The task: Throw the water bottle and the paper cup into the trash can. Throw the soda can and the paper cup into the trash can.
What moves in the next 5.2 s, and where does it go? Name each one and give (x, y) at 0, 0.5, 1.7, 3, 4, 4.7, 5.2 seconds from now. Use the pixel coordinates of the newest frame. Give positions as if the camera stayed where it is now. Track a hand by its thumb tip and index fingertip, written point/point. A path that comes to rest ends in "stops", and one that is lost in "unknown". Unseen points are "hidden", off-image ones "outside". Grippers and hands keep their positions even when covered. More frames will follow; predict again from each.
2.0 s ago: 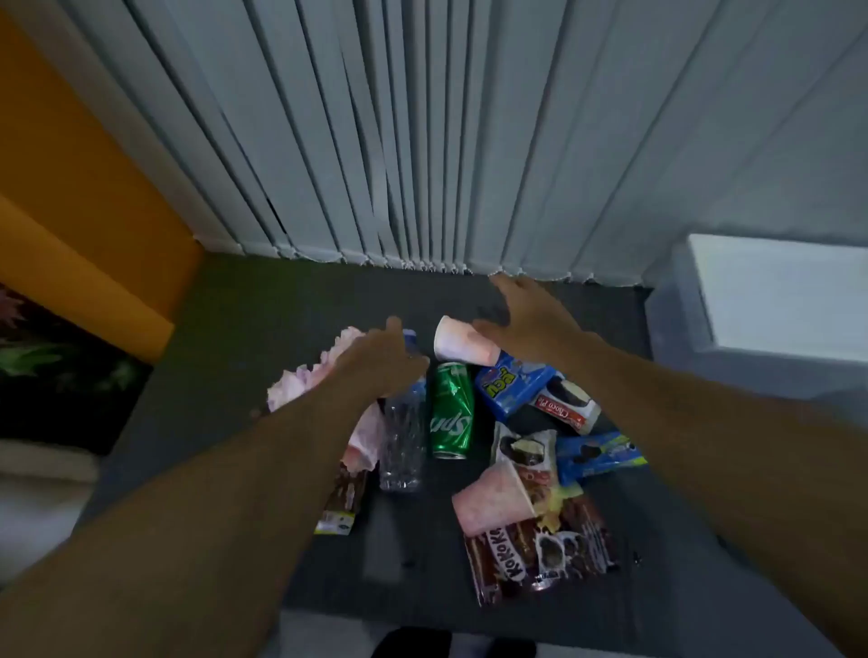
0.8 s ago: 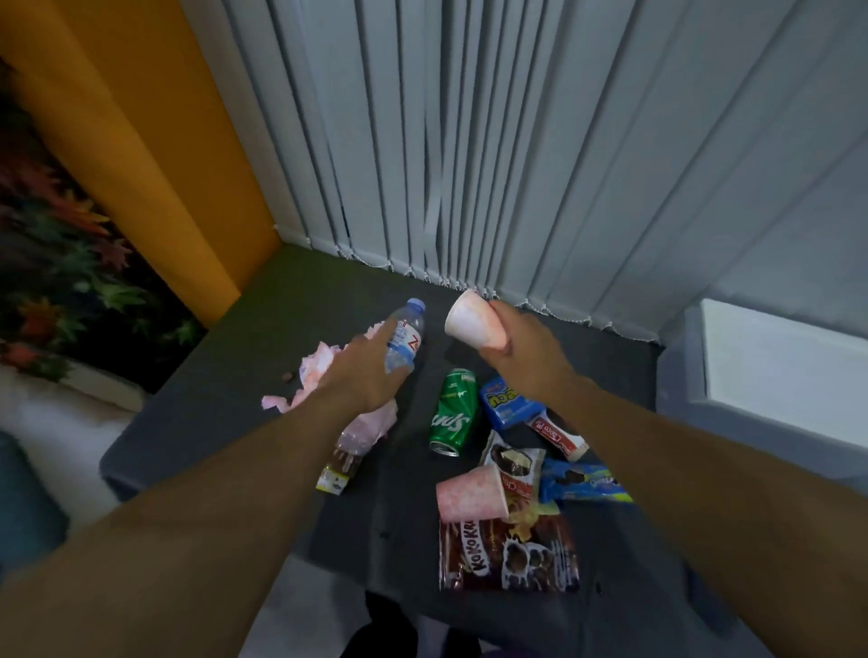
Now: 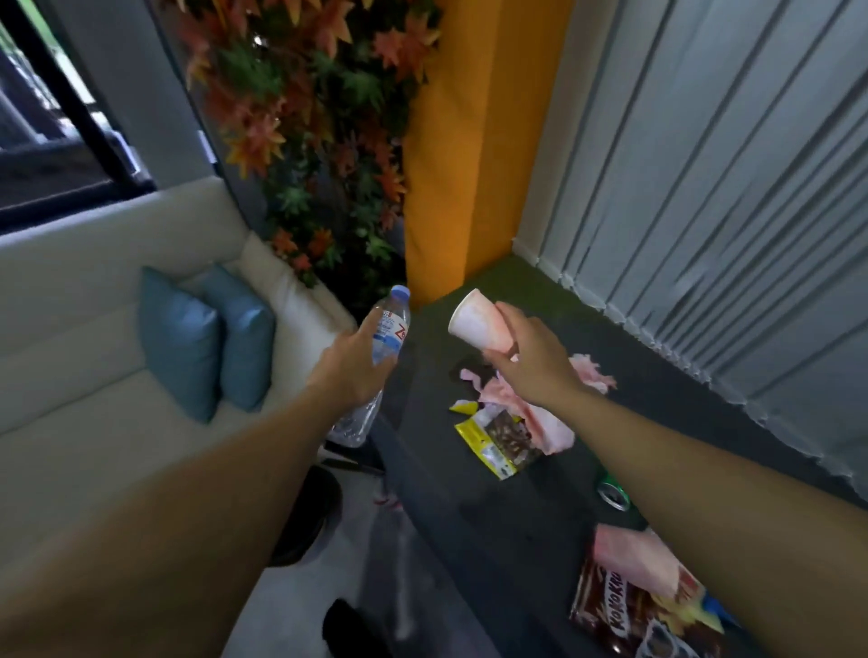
clear water bottle with blue cap: (374, 366) (232, 384) (242, 497) hidden hidden hidden hidden
pale pink paper cup: (481, 323) (358, 338) (318, 487) (305, 514) stops
left hand: (394, 353)/(379, 303) (247, 368)/(231, 331) (249, 495)/(235, 475) (206, 368)/(196, 346) (417, 262)/(412, 234) (612, 286)/(607, 259) (689, 373)/(691, 340)
right hand: (487, 350)/(496, 303) (324, 344)/(329, 305) (280, 478)/(286, 448) (241, 358)/(264, 335) (450, 271)/(476, 253) (647, 302)/(672, 288) (745, 397)/(775, 389)

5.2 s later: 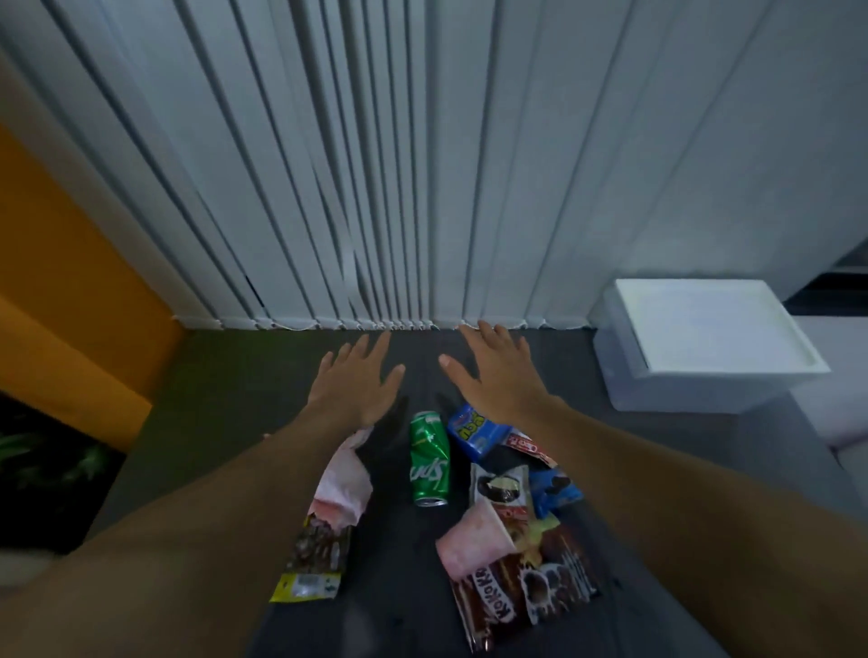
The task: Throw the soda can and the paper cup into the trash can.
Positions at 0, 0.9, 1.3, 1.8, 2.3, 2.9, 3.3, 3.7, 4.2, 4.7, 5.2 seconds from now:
pink paper cup: (475, 541) (475, 553) (498, 528) (460, 440) (363, 398) (191, 475) (96, 620) outside outside outside outside
green Sprite can: (430, 459) (435, 459) (427, 466) (392, 446) (269, 443) (46, 635) outside outside outside outside outside
left hand: (400, 363)/(384, 328) (455, 453)/(433, 409) (442, 456)/(425, 419) (390, 432)/(389, 391) (265, 431)/(250, 376) (1, 640)/outside outside outside outside outside outside
right hand: (446, 358)/(462, 325) (475, 520)/(500, 530) (489, 480)/(489, 495) (479, 438)/(481, 442) (368, 411)/(367, 414) (135, 510)/(130, 510) outside outside outside outside outside

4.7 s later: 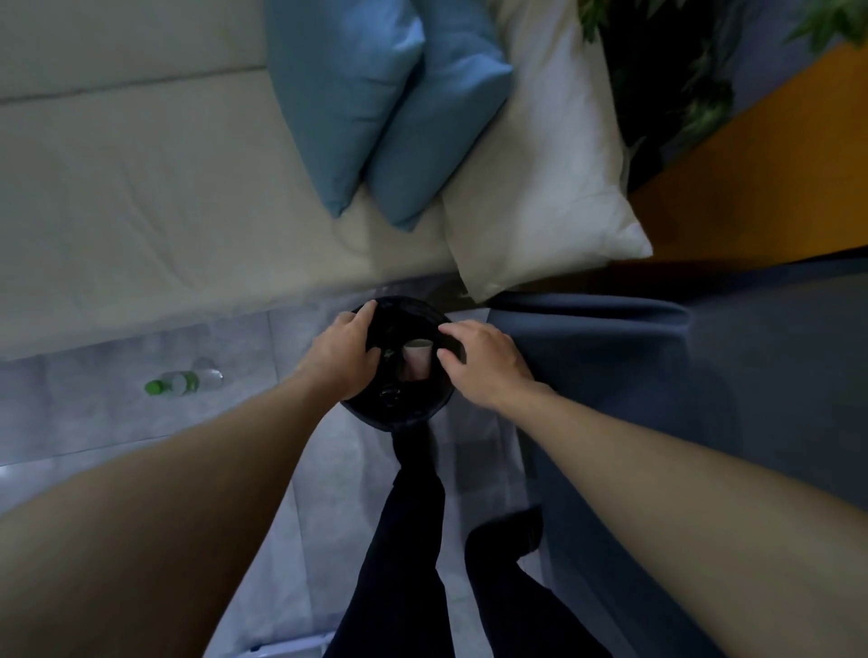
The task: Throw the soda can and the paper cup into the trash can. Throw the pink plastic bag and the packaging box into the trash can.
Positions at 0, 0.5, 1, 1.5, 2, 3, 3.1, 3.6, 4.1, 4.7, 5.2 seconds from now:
yellow and brown snack package: outside outside outside outside outside outside (867, 644) (860, 634) (867, 625) outside (856, 598)
left hand: (376, 348)/(371, 298) (431, 300)/(422, 238) (760, 281)/(758, 150) outside outside outside outside outside outside outside outside
right hand: (440, 346)/(441, 323) (499, 325)/(520, 256) outside outside outside outside outside outside outside outside outside

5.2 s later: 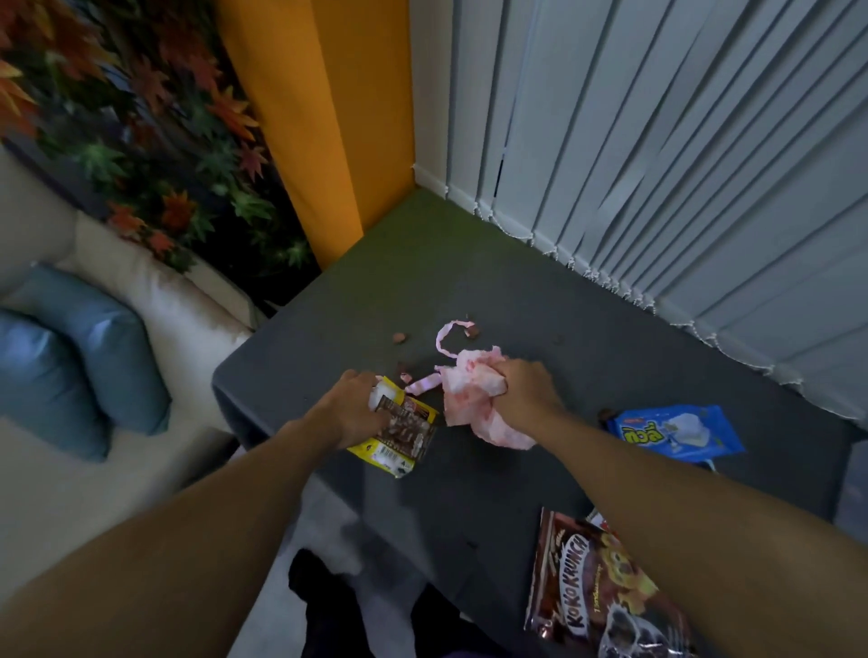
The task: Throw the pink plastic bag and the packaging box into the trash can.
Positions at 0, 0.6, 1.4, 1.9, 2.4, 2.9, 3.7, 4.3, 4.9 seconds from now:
crumpled pink plastic bag: (477, 395) (470, 383) (452, 435) (448, 444) (439, 444) (445, 432) (469, 336) (364, 309) (147, 376)
yellow and brown snack package: (396, 427) (391, 418) (378, 421) (375, 410) (367, 405) (372, 399) (376, 342) (273, 349) (49, 435)
left hand: (389, 411)/(377, 379) (381, 403)/(370, 382) (373, 403)/(365, 383) (369, 392)/(362, 381) (361, 387)/(350, 372) (366, 379)/(363, 363) (365, 328)/(359, 287) (256, 336)/(241, 282) (3, 436)/outside
right hand: (486, 374)/(477, 365) (475, 374)/(467, 349) (469, 390)/(476, 374) (447, 438)/(453, 374) (417, 440)/(440, 381) (448, 415)/(453, 412) (471, 330)/(478, 325) (360, 303)/(363, 288) (129, 376)/(130, 355)

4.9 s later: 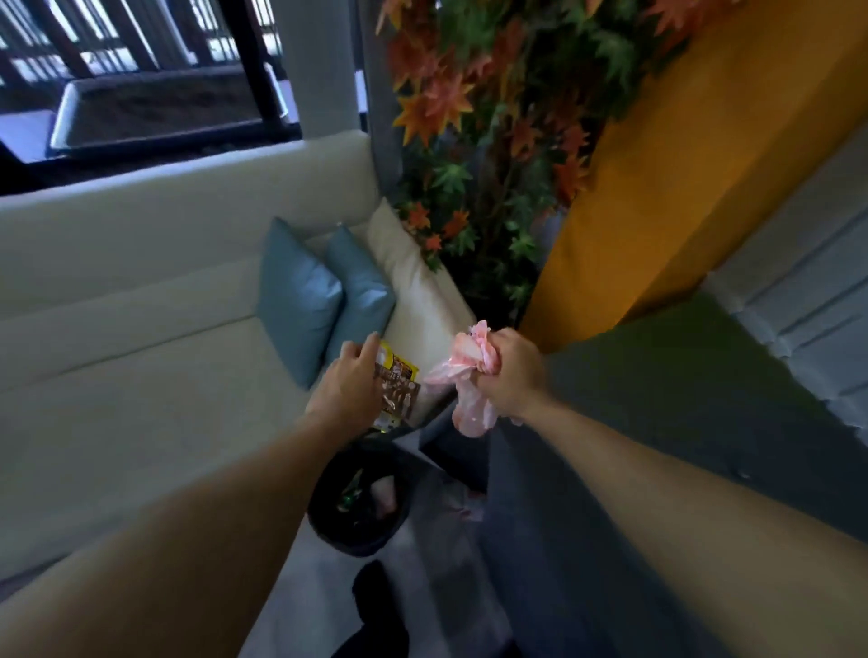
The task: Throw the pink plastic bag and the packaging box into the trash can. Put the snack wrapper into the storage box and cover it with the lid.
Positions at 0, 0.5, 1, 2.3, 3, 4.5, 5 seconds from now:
crumpled pink plastic bag: (469, 374) (389, 433) (385, 474) (362, 496) (362, 496) hidden hidden
yellow and brown snack package: (393, 388) (337, 436) (340, 474) hidden hidden hidden hidden
left hand: (374, 375)/(375, 337) (318, 437)/(318, 401) (328, 474)/(323, 445) (343, 420)/(340, 384) (503, 345)/(500, 301) outside outside
right hand: (473, 374)/(477, 356) (388, 432)/(390, 415) (381, 473)/(384, 457) (383, 408)/(399, 384) (557, 361)/(573, 334) outside outside

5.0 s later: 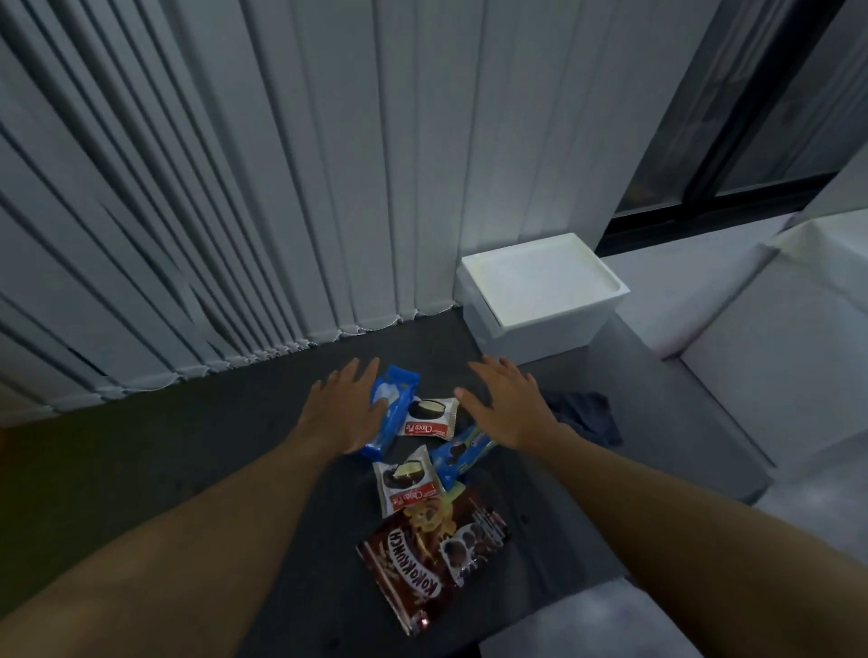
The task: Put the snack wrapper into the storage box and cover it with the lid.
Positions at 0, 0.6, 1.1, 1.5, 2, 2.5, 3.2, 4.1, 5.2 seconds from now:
white storage box lid: (542, 278) (542, 278) (542, 278) (542, 278) (545, 276) (558, 287) (574, 375) (596, 405) (588, 399)
left hand: (386, 395)/(374, 352) (410, 406)/(397, 373) (402, 422)/(402, 390) (457, 349)/(444, 322) (508, 315)/(483, 299) (518, 324)/(493, 309) (511, 400)/(495, 392) (528, 407)/(521, 408) (397, 434)/(368, 394)
right hand: (459, 386)/(471, 358) (484, 388)/(495, 371) (482, 397)/(497, 382) (541, 350)/(554, 335) (594, 287)/(607, 274) (619, 301)/(628, 279) (639, 375)/(644, 373) (603, 377)/(607, 361) (473, 456)/(451, 432)

